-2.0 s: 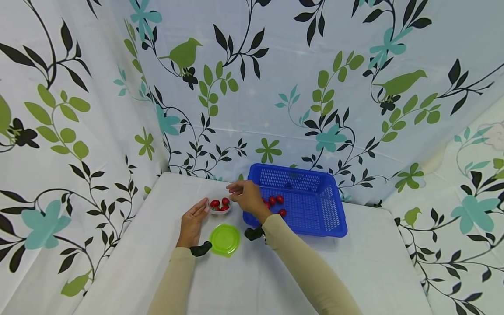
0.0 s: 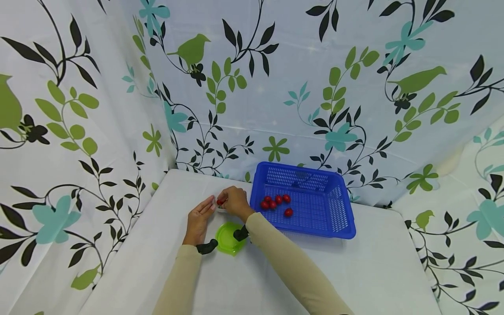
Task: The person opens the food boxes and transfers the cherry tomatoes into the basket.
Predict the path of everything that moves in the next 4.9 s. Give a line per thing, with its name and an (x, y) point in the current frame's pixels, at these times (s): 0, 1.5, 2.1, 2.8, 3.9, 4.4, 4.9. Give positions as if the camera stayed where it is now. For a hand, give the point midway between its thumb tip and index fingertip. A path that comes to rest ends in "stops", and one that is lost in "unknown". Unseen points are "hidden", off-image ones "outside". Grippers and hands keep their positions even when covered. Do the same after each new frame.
red cherry tomato: hidden hidden hidden hidden (226, 192) (234, 187) (247, 187)
right hand: (217, 201) (218, 203) (215, 203) (215, 201) (224, 189) (233, 185) (247, 185)

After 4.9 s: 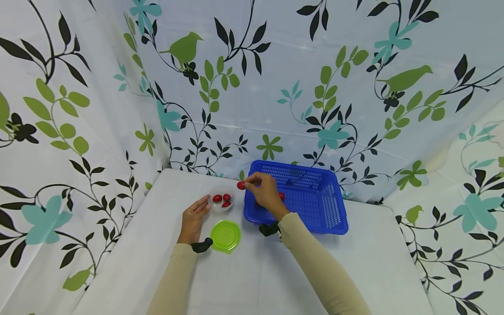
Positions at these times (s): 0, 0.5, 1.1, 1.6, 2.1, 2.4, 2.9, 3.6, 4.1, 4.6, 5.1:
red cherry tomato: (241, 186) (258, 186) (272, 191) (278, 196) (280, 198) (280, 201) (283, 204) stops
right hand: (241, 183) (258, 185) (272, 190) (278, 196) (280, 197) (280, 199) (276, 191) (241, 181) (224, 182) (219, 188) (216, 191)

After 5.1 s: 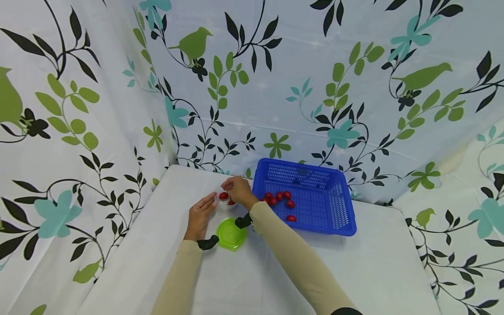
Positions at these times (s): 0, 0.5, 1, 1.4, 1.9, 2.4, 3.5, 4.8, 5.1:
red cherry tomato: (223, 196) (223, 196) (222, 200) (223, 199) (226, 190) (235, 184) (267, 181) (297, 191) (299, 193)
right hand: (222, 189) (220, 193) (217, 199) (218, 200) (221, 191) (229, 185) (261, 181) (292, 191) (294, 193)

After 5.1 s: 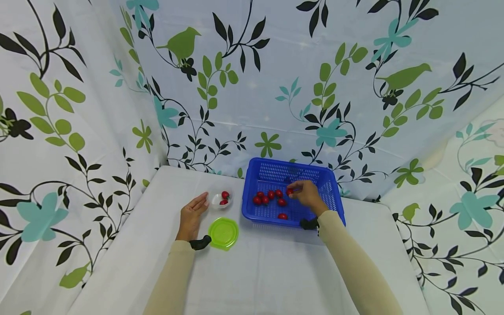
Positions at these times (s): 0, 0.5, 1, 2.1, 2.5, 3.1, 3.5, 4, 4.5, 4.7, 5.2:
right hand: (285, 192) (285, 193) (284, 196) (263, 180) (241, 183) (222, 189) (217, 193) stops

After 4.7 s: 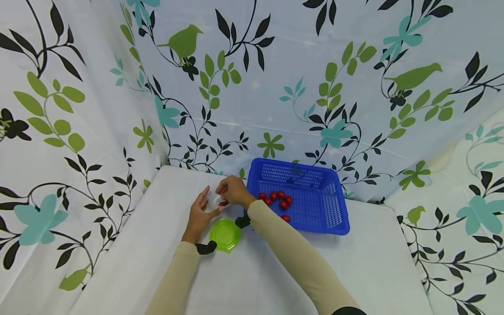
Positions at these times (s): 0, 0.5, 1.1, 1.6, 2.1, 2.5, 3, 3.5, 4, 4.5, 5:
small clear plastic food box: (219, 199) (217, 200) (213, 203) (209, 203) (205, 201) stops
red cherry tomato: (224, 203) (223, 203) (212, 206) (215, 206) (209, 205) (207, 201) (208, 200) (209, 201) (209, 203) (209, 203) (209, 197)
left hand: (212, 196) (215, 196) (205, 198) (208, 200) (205, 198) stops
right hand: (217, 195) (217, 195) (216, 195) (212, 199) (208, 200) (206, 200) (208, 197) (207, 193) (204, 198) (205, 198) (207, 191)

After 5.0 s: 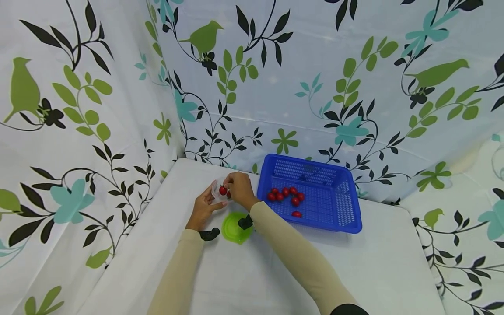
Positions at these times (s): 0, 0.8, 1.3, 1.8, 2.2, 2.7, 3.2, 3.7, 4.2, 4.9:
red cherry tomato: (223, 190) (242, 180) (258, 180) (275, 181) (279, 183) stops
right hand: (221, 184) (241, 174) (257, 173) (274, 176) (278, 178) (279, 183) (274, 178) (244, 173) (226, 182) (224, 191)

